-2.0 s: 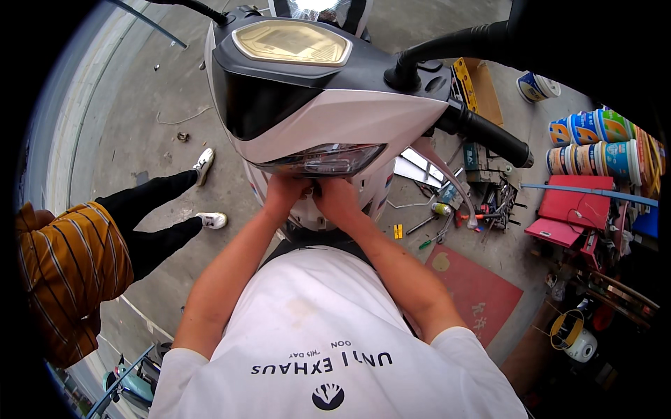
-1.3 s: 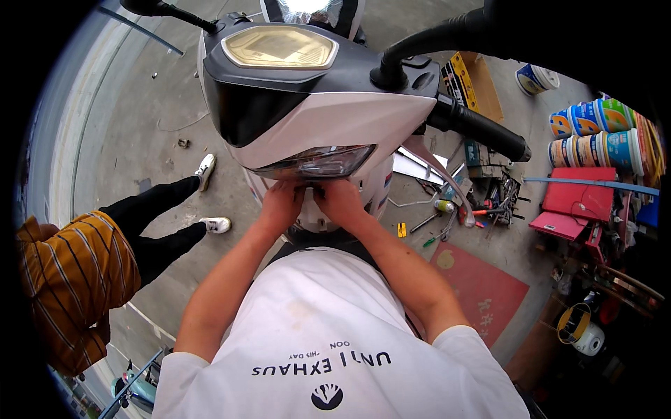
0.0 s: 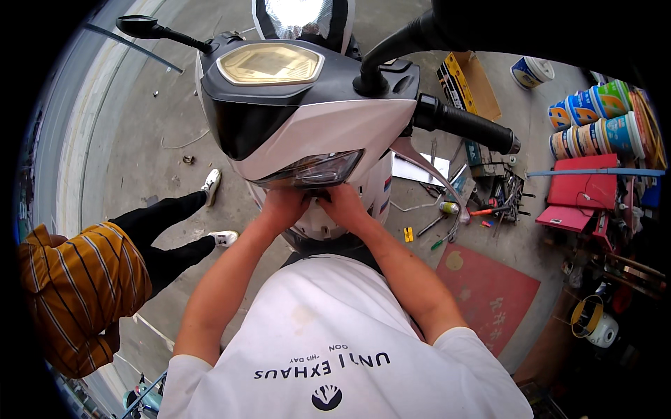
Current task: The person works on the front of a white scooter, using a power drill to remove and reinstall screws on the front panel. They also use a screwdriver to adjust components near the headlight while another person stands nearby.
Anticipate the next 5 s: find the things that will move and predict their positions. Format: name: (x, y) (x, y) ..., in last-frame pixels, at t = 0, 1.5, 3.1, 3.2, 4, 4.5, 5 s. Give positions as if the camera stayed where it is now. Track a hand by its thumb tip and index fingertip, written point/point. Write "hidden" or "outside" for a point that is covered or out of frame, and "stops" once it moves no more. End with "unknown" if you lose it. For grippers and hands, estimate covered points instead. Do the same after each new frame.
left hand: (308, 193)/(309, 185) (309, 188)/(311, 189) (309, 186)/(309, 174) (312, 187)/(308, 179) (310, 199)/(310, 193) (303, 197)/(299, 190) (310, 211)/(300, 199)
right hand: (321, 197)/(320, 192) (322, 198)/(321, 193) (320, 197)/(318, 194) (321, 196)/(320, 194) (321, 199)/(318, 193) (322, 198)/(318, 191) (341, 201)/(342, 198)

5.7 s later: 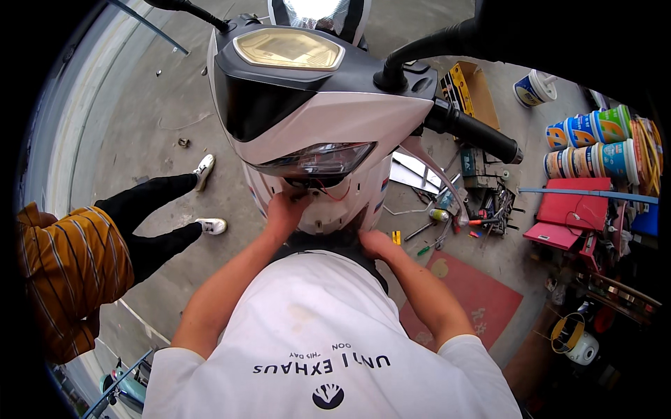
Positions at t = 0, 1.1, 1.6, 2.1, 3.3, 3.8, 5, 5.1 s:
dark metal scissors: hidden (356, 232) (350, 221) (352, 217) (350, 227) stops
left hand: (309, 197)/(304, 192) (307, 191)/(309, 189) (305, 192)/(307, 192) (308, 193)/(310, 194) (325, 197)/(313, 202) (310, 195)/(317, 200) (323, 197)/(321, 188) (324, 197)/(321, 189)
right hand: (366, 247)/(365, 243) (360, 253)/(367, 247) (352, 241)/(364, 235) (355, 234)/(367, 226) (352, 241)/(361, 238) (355, 241)/(365, 236) (352, 241)/(361, 236) (352, 241)/(360, 236)

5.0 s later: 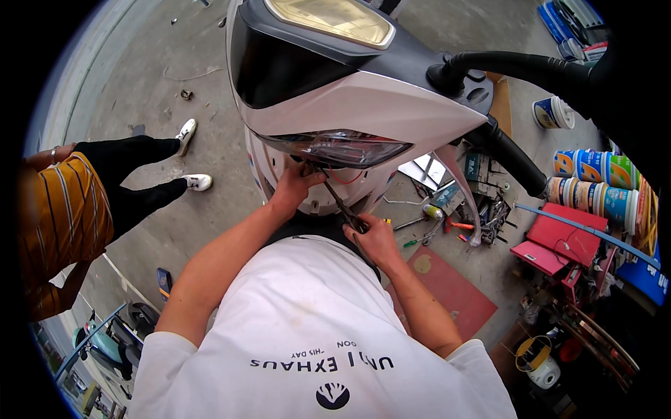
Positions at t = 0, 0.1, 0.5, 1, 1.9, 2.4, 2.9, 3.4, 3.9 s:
left hand: (325, 176)/(324, 166) (325, 177)/(324, 167) (326, 176)/(325, 167) (311, 167)/(307, 164) (310, 172)/(314, 178) (324, 175)/(323, 175) (327, 175)/(325, 159) (324, 173)/(323, 171) (330, 178)/(327, 171)

